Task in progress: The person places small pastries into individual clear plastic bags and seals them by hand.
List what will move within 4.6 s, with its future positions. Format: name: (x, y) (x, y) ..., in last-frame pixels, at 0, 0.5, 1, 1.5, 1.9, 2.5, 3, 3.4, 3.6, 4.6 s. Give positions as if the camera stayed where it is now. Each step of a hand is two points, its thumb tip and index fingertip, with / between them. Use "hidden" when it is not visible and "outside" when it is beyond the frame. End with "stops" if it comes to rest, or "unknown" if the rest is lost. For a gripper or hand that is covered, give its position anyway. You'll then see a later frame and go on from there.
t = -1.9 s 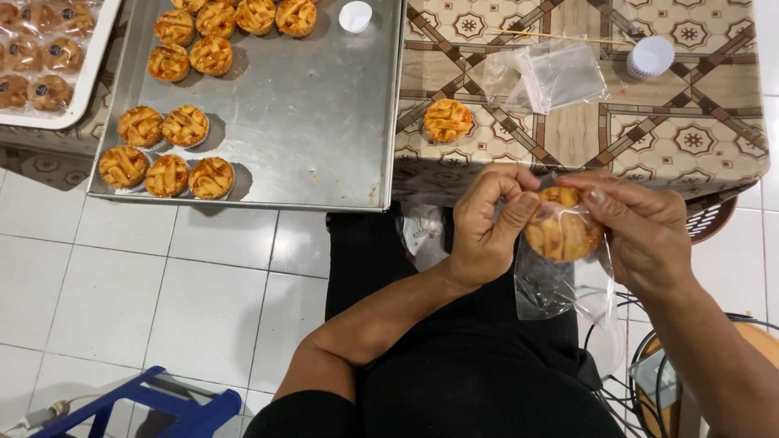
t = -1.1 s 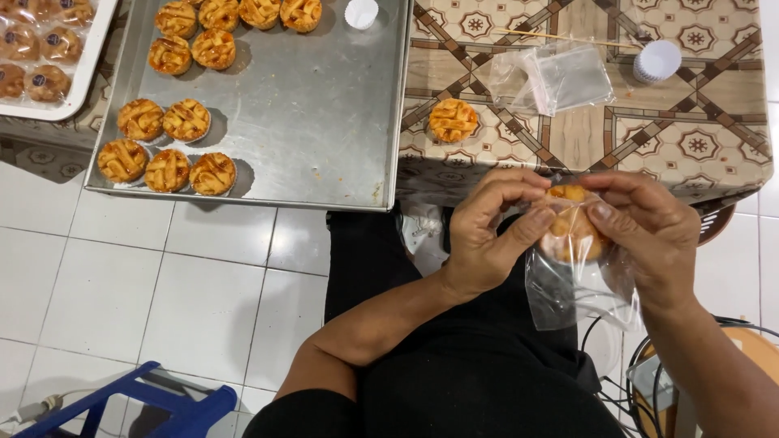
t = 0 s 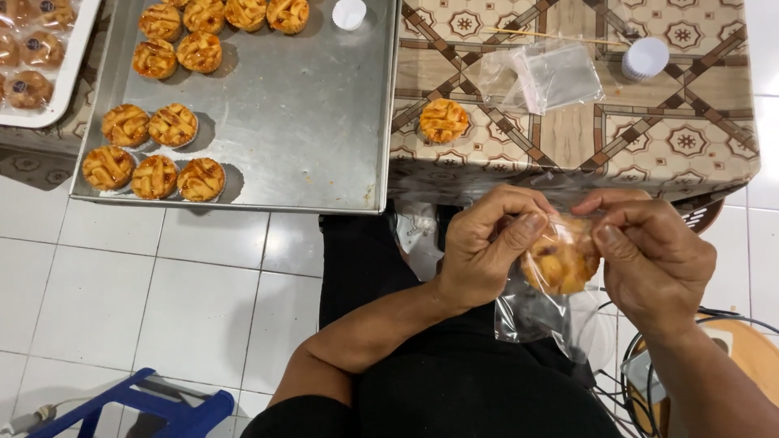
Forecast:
lattice pastry in clear plastic bag: (560, 255) (557, 262) (552, 251) (535, 228) (536, 238) (512, 208) (526, 242) (534, 242) (535, 241) (544, 270)
left hand: (537, 220)/(544, 222) (539, 227)/(541, 225) (544, 264)/(528, 198) (521, 245)/(538, 210) (540, 293)/(548, 210) (477, 228)/(503, 157) (512, 256)/(537, 189) (533, 281)/(525, 184) (534, 284)/(531, 190) (524, 232)/(567, 219)
right hand: (599, 234)/(604, 229) (586, 249)/(586, 226) (579, 221)/(580, 218) (616, 220)/(616, 188) (595, 229)/(579, 206) (577, 257)/(561, 234) (592, 283)/(576, 222) (603, 267)/(598, 221) (606, 282)/(604, 234) (601, 327)/(588, 282)

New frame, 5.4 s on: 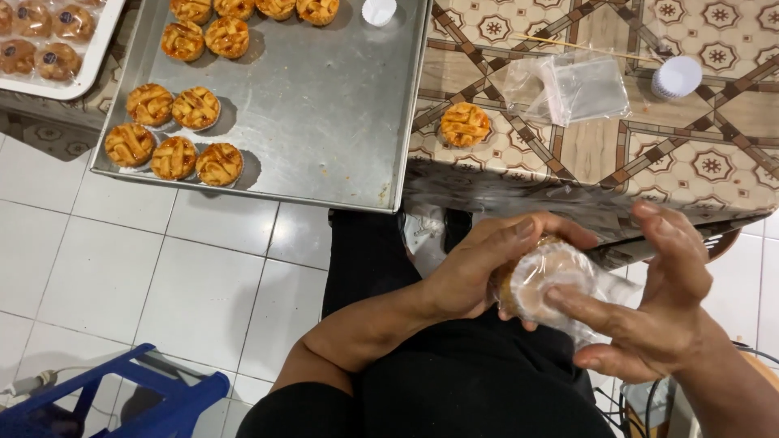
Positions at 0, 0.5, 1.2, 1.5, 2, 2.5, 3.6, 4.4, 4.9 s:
lattice pastry in clear plastic bag: (548, 282) (543, 278) (546, 276) (542, 269) (556, 255) (560, 279) outside (505, 22) (505, 22)
pack of clear plastic bags: (573, 88) (573, 88) (573, 88) (573, 88) (573, 88) (573, 88) (573, 88) (547, 15) (549, 68)
left hand: (539, 228)/(591, 243) (523, 206)/(583, 241) (547, 256)/(581, 234) (544, 261)/(572, 226) (553, 273)/(557, 213) (557, 292)/(577, 253) (356, 202)/(357, 190) (450, 193)/(453, 177) (513, 167)/(513, 150)
right hand: (588, 363)/(558, 294) (582, 352)/(550, 289) (580, 354)/(554, 282) (598, 332)/(581, 266) (615, 244)/(603, 240) (593, 238)/(588, 253) outside (537, 69)/(553, 49) (596, 102)/(589, 115)

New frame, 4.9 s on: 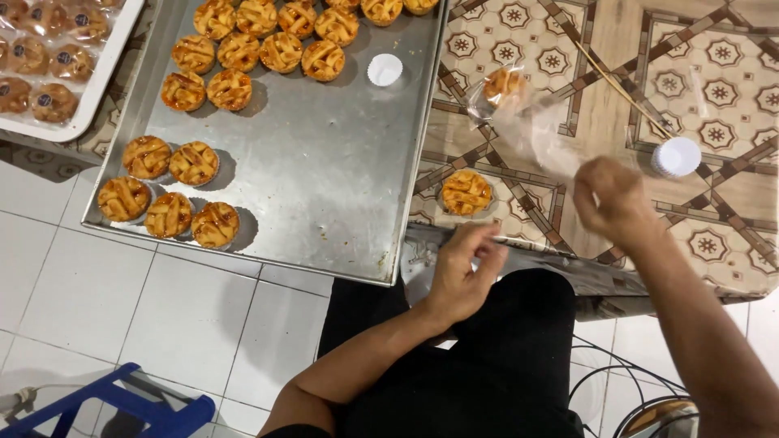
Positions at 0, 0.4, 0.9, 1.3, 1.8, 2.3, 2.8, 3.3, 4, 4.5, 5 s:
pack of clear plastic bags: (544, 141) (541, 204) (538, 207) (536, 203) (545, 195) (588, 191) stops
single clear plastic bag: hidden hidden hidden hidden (521, 208) (498, 229) (423, 250) (365, 230) (395, 316) (395, 333) (392, 360)
left hand: (504, 250)/(505, 230) (510, 224)/(517, 221) (513, 223)/(507, 223) (522, 227)/(513, 231) (511, 214)/(506, 222) (481, 241)/(474, 247) (394, 275)/(389, 282) (355, 294)/(349, 245) (393, 317)/(385, 308) (416, 353)/(395, 342) (399, 372)/(394, 362)
right hand: (589, 175)/(582, 186) (573, 237)/(571, 241) (562, 226)/(565, 229) (552, 220)/(560, 212) (549, 189)/(569, 161) (575, 245)/(549, 181) (499, 233)/(465, 179) (401, 276)/(387, 267) (450, 309)/(452, 237) (423, 351)/(414, 334) (430, 382)/(401, 350)

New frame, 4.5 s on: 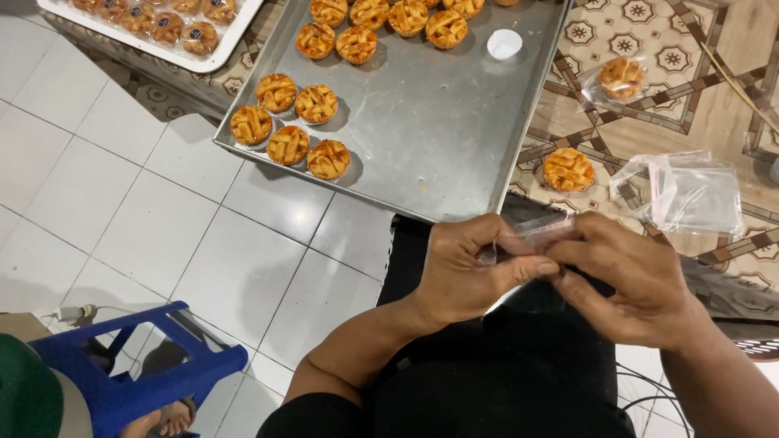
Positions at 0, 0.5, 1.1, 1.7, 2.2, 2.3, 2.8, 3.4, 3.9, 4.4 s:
single clear plastic bag: (531, 253) (527, 275) (527, 207) (496, 233) (458, 223) (448, 206) (424, 200) (417, 198) (415, 211) (435, 226)
left hand: (555, 270)/(531, 260) (538, 282)/(528, 278) (494, 230)/(494, 193) (460, 194)/(473, 174) (419, 181)/(428, 134) (420, 183)/(427, 133) (437, 198)/(412, 152) (395, 190)/(392, 153) (399, 209)/(382, 167) (416, 214)/(425, 175)
right hand: (554, 276)/(550, 257) (561, 302)/(541, 265) (526, 234)/(523, 220) (498, 219)/(530, 164) (468, 231)/(450, 195) (452, 233)/(438, 196) (449, 233)/(424, 187) (450, 266)/(444, 227) (442, 280)/(440, 232) (447, 249)/(433, 211)

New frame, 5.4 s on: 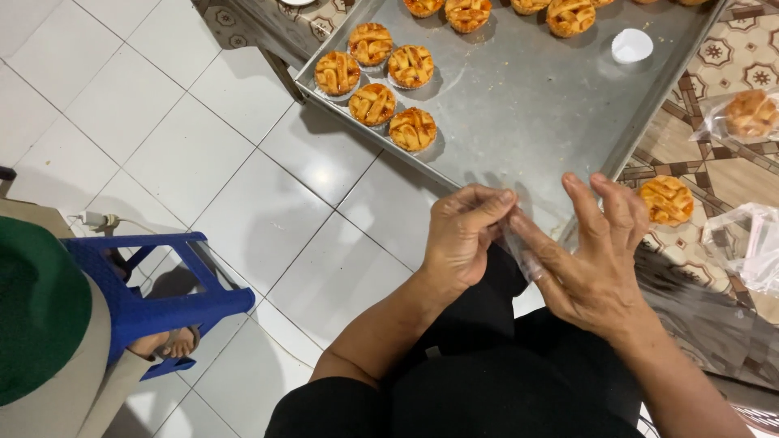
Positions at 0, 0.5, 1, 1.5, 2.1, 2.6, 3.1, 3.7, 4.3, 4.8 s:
single clear plastic bag: (517, 241) (523, 219) (516, 233) (503, 230) (471, 220) (432, 218) (418, 225) (401, 225) (406, 225) (418, 226)
lattice pastry in paper cup: (413, 129) (413, 129) (413, 129) (413, 129) (413, 129) (413, 129) (413, 129) (413, 132) (414, 134) (447, 132)
left hand: (513, 197)/(507, 200) (508, 189)/(492, 208) (508, 192)/(506, 174) (513, 194)/(491, 150) (478, 180)/(467, 161) (419, 175)/(418, 172) (394, 174)/(399, 178) (375, 179)/(382, 180) (383, 179)/(388, 179) (395, 180)/(401, 178)
right hand: (532, 250)/(518, 215) (537, 270)/(538, 245) (525, 252)/(527, 214) (502, 258)/(479, 211) (472, 258)/(460, 220) (449, 269)/(434, 223) (465, 174)/(460, 149) (411, 124)/(422, 123) (413, 133)/(415, 118) (448, 126)/(450, 118)

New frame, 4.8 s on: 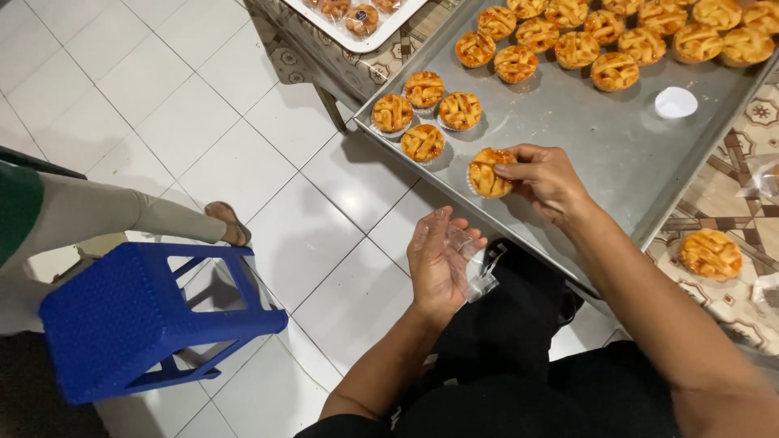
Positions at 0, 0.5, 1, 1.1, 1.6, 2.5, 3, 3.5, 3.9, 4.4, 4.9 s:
single clear plastic bag: (460, 258) (500, 263) (564, 272) (582, 272) (637, 284) (697, 315) (736, 317) (749, 311) (746, 332) (737, 399) outside
lattice pastry in paper cup: (492, 173) (567, 194) (692, 282) (724, 310) outside outside outside outside outside outside (690, 434)
left hand: (441, 213)/(447, 212) (484, 209)/(491, 210) (551, 206)/(563, 213) (565, 205)/(581, 212) (625, 222)/(651, 221) (657, 241)/(715, 236) (697, 258)/(709, 231) (701, 255)/(703, 234) (667, 267)/(668, 249) (764, 361)/(763, 350) (667, 403)/(664, 401)
right hand: (493, 167)/(494, 159) (580, 191)/(572, 176) (695, 298)/(698, 252) (718, 329)/(734, 277) (749, 394)/outside (759, 405)/outside (751, 374)/outside (754, 352)/outside outside (775, 383)/(760, 345) (683, 420)/(693, 410)

